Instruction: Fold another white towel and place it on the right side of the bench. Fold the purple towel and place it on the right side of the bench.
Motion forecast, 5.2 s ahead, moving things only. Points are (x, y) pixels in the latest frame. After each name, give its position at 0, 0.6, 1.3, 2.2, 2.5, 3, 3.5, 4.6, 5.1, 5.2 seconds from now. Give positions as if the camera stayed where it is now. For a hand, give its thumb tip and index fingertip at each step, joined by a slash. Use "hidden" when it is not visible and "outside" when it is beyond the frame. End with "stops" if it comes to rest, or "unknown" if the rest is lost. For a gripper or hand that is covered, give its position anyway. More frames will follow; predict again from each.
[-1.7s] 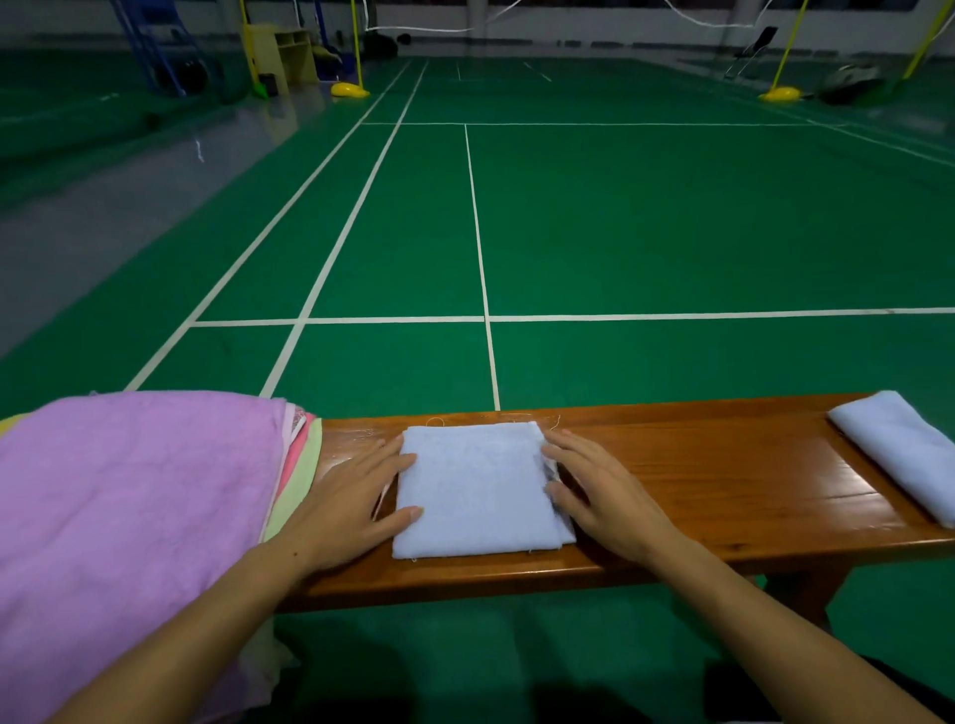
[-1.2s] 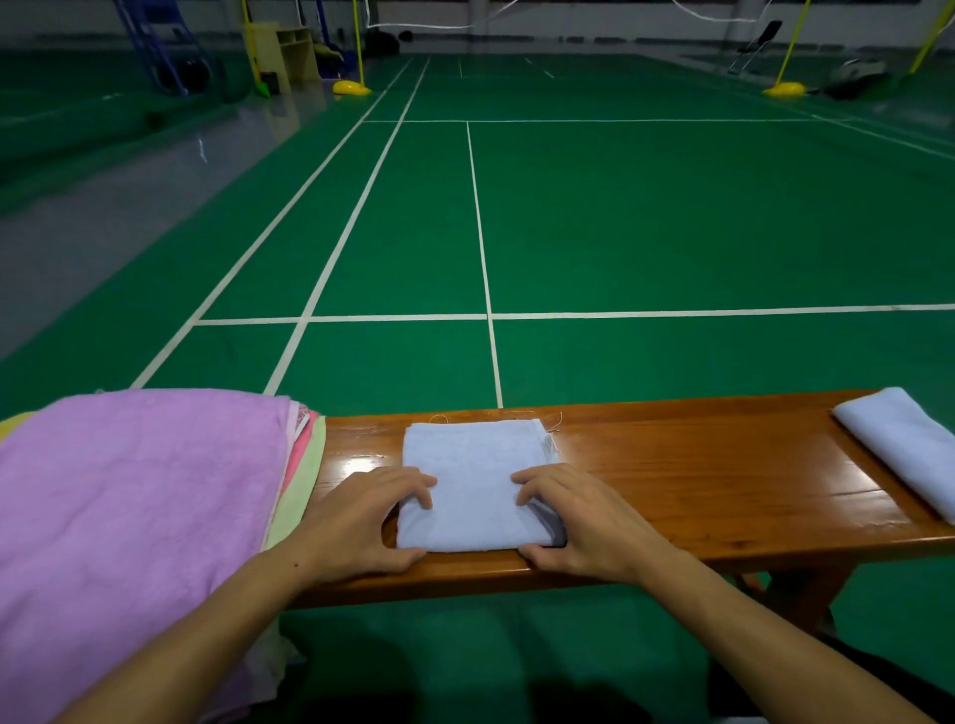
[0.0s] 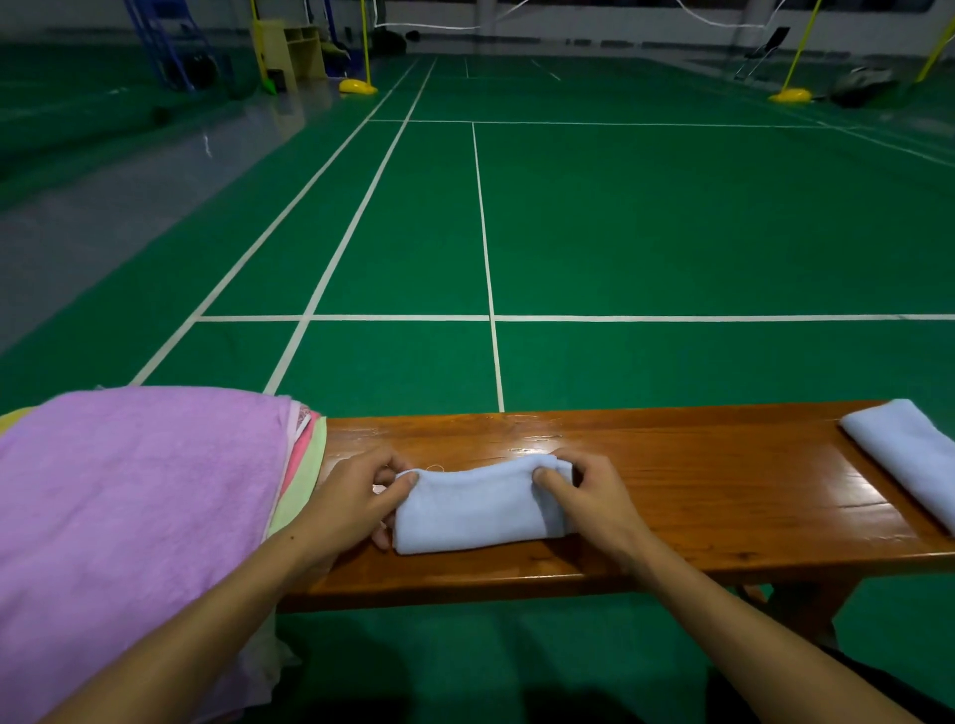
pale blue-white towel: (482, 506) (471, 501) (469, 527) (621, 484) (764, 460) (859, 451) (867, 463) stops
purple towel: (127, 534) (127, 534) (127, 534) (127, 534) (127, 534) (127, 534) (127, 534) (91, 572) (126, 575) (169, 555)
left hand: (413, 474)/(411, 480) (458, 496)/(453, 454) (447, 497)/(419, 470) (576, 444)/(557, 410) (726, 406)/(703, 381) (855, 488)/(836, 437) (810, 427)/(806, 409) (67, 530)/(44, 536) (89, 470)/(80, 482) (147, 451)/(140, 466)
right hand: (539, 471)/(535, 487) (498, 487)/(493, 442) (485, 522)/(494, 487) (650, 491)/(644, 439) (797, 468)/(787, 454) (877, 483)/(886, 467) (863, 438)/(864, 422) (230, 498)/(255, 510) (315, 444)/(327, 460) (366, 428)/(377, 445)

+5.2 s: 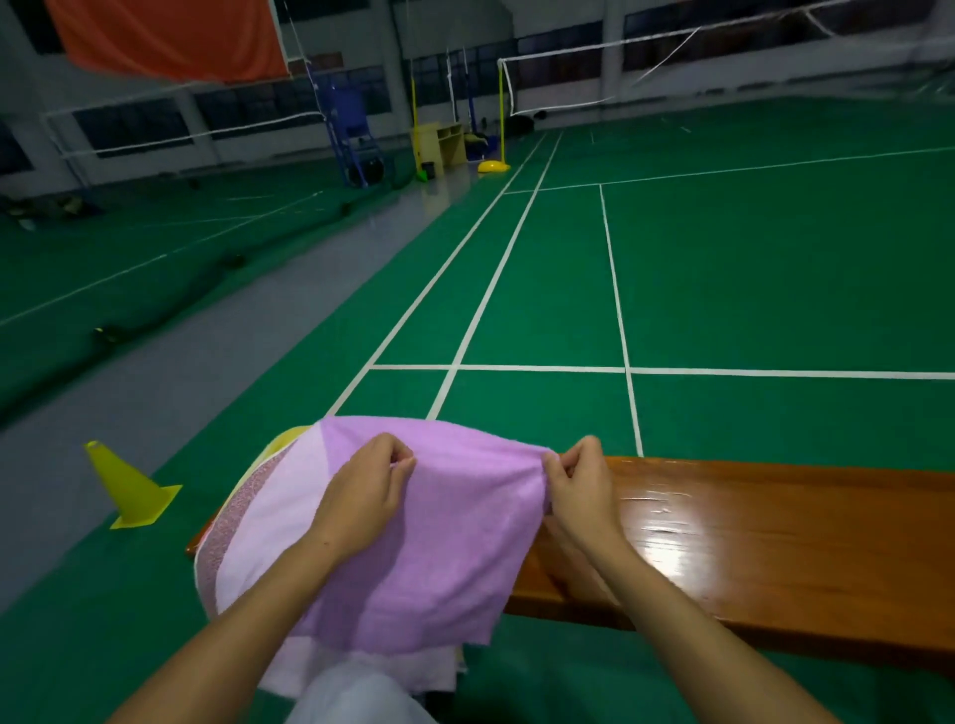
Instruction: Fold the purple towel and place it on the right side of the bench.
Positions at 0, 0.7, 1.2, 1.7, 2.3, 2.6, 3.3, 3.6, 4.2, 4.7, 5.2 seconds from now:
purple towel: (430, 530) (660, 553) (653, 569) (671, 515) (663, 465) (670, 440) (644, 563) (629, 548) (630, 546) (648, 551) (630, 556)
left hand: (408, 457)/(403, 466) (641, 554)/(608, 500) (586, 521)/(554, 466) (562, 399)/(555, 371) (543, 339)/(533, 340) (553, 338)/(538, 345) (538, 401)/(524, 408) (539, 415)/(527, 424) (569, 454)/(564, 435) (655, 523)/(653, 505) (694, 550)/(711, 545)
right hand: (554, 455)/(565, 470) (772, 540)/(760, 507) (747, 521)/(737, 506) (826, 409)/(834, 377) (835, 373)/(856, 368) (845, 359)/(868, 377) (789, 452)/(772, 421) (752, 444)/(738, 431) (748, 498)/(764, 497) (740, 556)/(752, 550) (700, 546)/(711, 502)

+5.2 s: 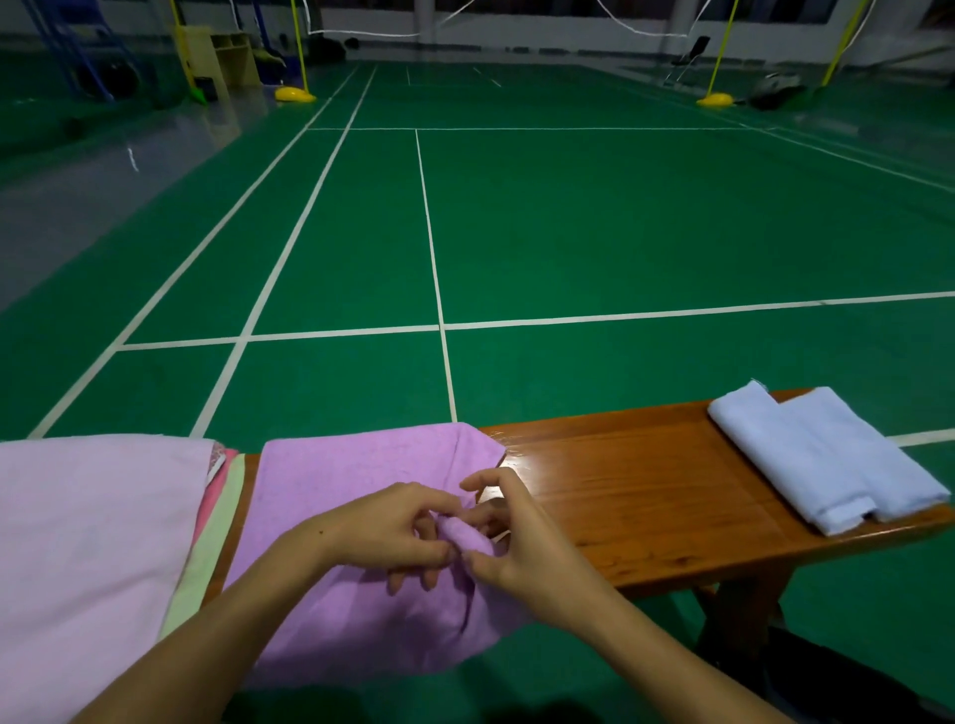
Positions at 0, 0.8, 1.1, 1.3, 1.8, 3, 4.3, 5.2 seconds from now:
purple towel: (380, 575) (364, 573) (351, 559) (351, 562) (365, 522) (418, 544) (409, 544) (404, 527)
left hand: (452, 547)/(469, 536) (382, 505)/(383, 489) (346, 491)/(349, 476) (331, 496)/(333, 484) (351, 400)/(311, 400) (332, 377)/(309, 383) (369, 624)/(371, 552) (362, 591)/(355, 584)
right hand: (452, 546)/(464, 492) (456, 507)/(461, 513) (427, 493)/(427, 493) (436, 486)/(436, 484) (466, 398)/(454, 384) (457, 363)/(462, 381) (437, 597)/(441, 556) (449, 589)/(461, 574)

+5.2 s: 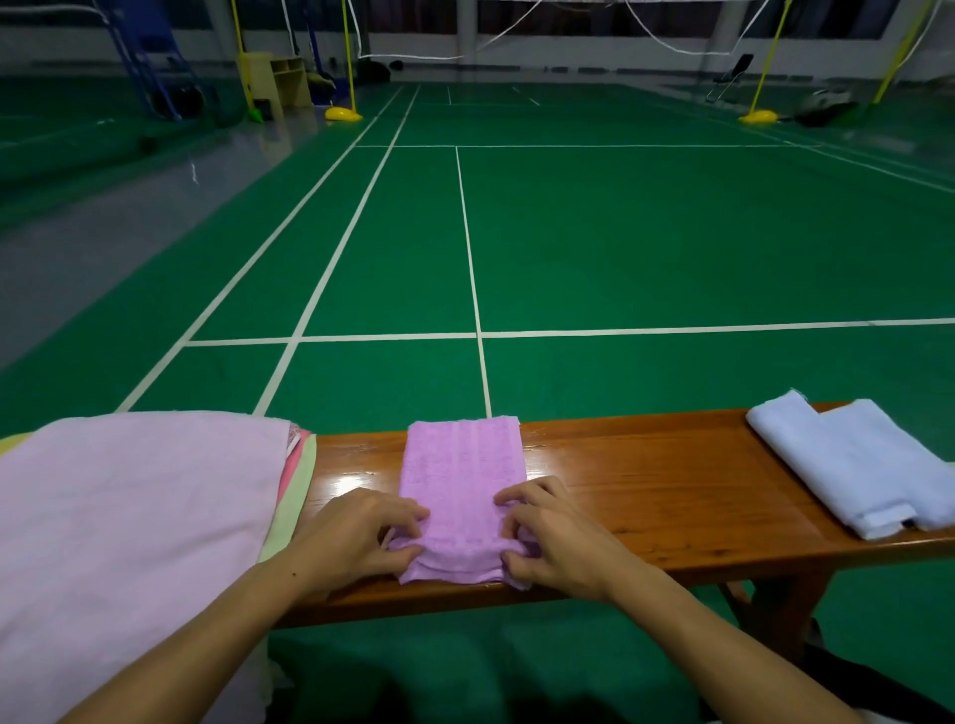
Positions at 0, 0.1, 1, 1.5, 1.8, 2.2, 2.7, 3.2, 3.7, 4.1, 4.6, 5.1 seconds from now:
purple towel: (463, 500) (465, 496) (472, 512) (476, 501) (479, 499) (475, 500) (472, 490) (469, 509) (466, 514) (459, 518) (459, 525) (461, 535)
left hand: (427, 550)/(418, 547) (422, 539)/(424, 535) (439, 492)/(437, 477) (429, 449)/(412, 413) (466, 511)/(470, 463) (434, 525)/(435, 484) (419, 541)/(429, 512) (412, 483)/(414, 499) (424, 482)/(407, 493) (468, 517)/(465, 474) (439, 498)/(414, 472) (451, 502)/(436, 475)
right hand: (502, 557)/(512, 546) (507, 543)/(513, 535) (498, 512)/(499, 511) (546, 453)/(553, 445) (489, 509)/(494, 467) (516, 512)/(513, 483) (519, 546)/(507, 510) (517, 475)/(526, 499) (511, 480)/(532, 482) (464, 520)/(466, 474) (488, 515)/(495, 497) (450, 542)/(470, 464)

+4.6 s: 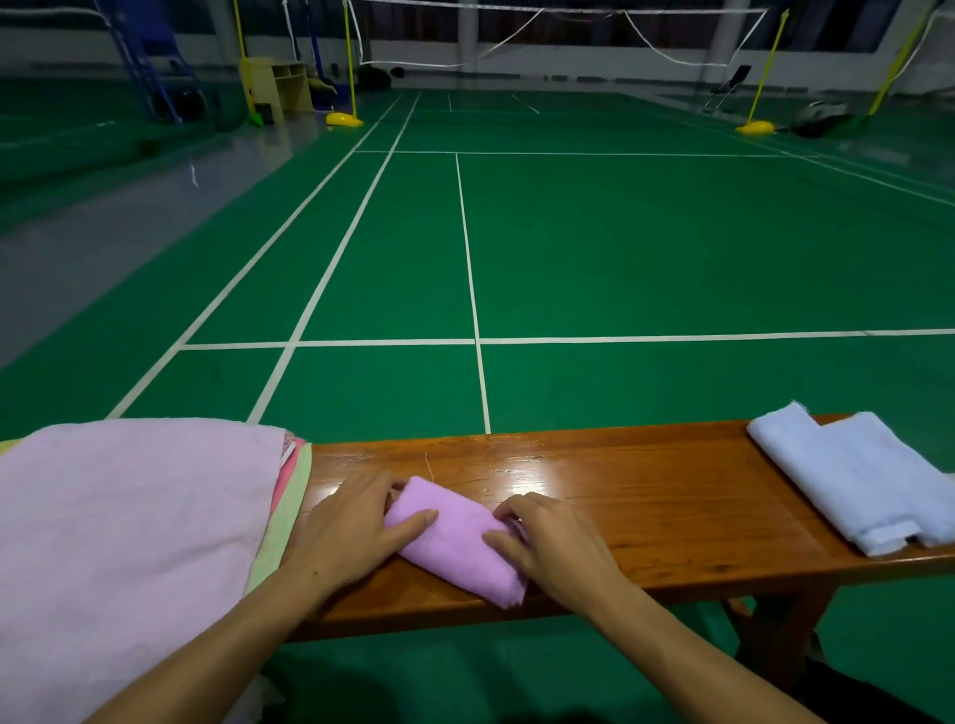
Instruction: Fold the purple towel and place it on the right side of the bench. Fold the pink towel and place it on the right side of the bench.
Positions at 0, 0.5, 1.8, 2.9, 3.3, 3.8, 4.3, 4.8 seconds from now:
purple towel: (457, 540) (459, 553) (773, 471) (781, 484) stops
light pink towel: (127, 555) (127, 555) (127, 555) (127, 555) (102, 601) (179, 576) (491, 544) (473, 556)
left hand: (436, 511)/(411, 484) (449, 515)/(434, 488) (785, 493)/(761, 462) (146, 544)/(137, 545) (24, 556)/(5, 554) (119, 473)/(110, 487) (436, 536)/(414, 535) (405, 538)/(409, 491)
right hand: (487, 529)/(493, 510) (447, 558)/(468, 476) (798, 500)/(798, 479) (258, 532)/(262, 522) (226, 524)/(237, 525) (369, 443)/(372, 447) (586, 487)/(600, 502) (563, 498)/(555, 473)

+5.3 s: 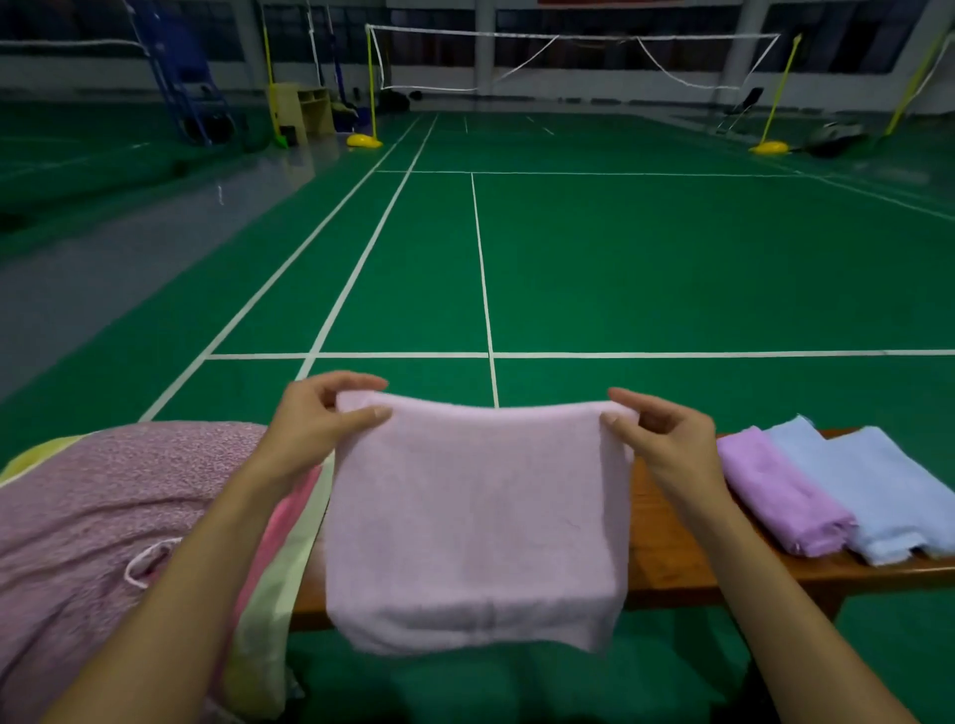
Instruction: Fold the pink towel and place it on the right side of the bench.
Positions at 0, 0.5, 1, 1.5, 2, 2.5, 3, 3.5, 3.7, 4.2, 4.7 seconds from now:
light pink towel: (477, 522) (487, 482) (518, 472) (493, 548) (473, 527) (479, 541) (483, 538) (455, 538) (456, 541) (457, 545) (453, 528)
left hand: (389, 416)/(384, 388) (359, 316)/(341, 301) (335, 287)/(321, 339) (362, 369)/(353, 398) (385, 401)/(380, 413) (429, 488)/(436, 473) (490, 507)/(490, 492) (527, 523)/(555, 506) (525, 519)/(535, 516) (495, 507)/(507, 505) (504, 544)/(484, 540)
right hand: (610, 417)/(615, 392) (665, 339)/(679, 336) (728, 325)/(740, 366) (627, 407)/(623, 415) (581, 409)/(567, 406) (605, 494)/(617, 499) (574, 524)/(594, 517) (529, 526)/(543, 493) (533, 537)/(543, 472) (573, 558)/(573, 553) (547, 490)/(548, 494)

